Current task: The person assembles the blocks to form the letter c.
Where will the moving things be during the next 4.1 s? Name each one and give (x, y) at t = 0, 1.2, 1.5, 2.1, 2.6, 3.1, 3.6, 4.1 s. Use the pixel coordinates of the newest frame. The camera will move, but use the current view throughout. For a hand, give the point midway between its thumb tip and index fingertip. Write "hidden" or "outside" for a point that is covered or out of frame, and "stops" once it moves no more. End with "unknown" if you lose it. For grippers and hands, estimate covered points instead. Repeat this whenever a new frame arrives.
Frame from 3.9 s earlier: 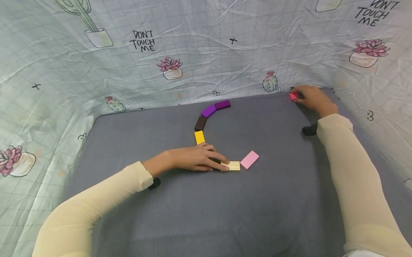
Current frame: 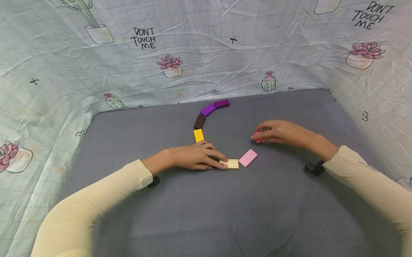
small red-pink block: (257, 137) (255, 145) (256, 146) (257, 147) (255, 145) (258, 146) (257, 147) hidden
right hand: (258, 141) (254, 147) stops

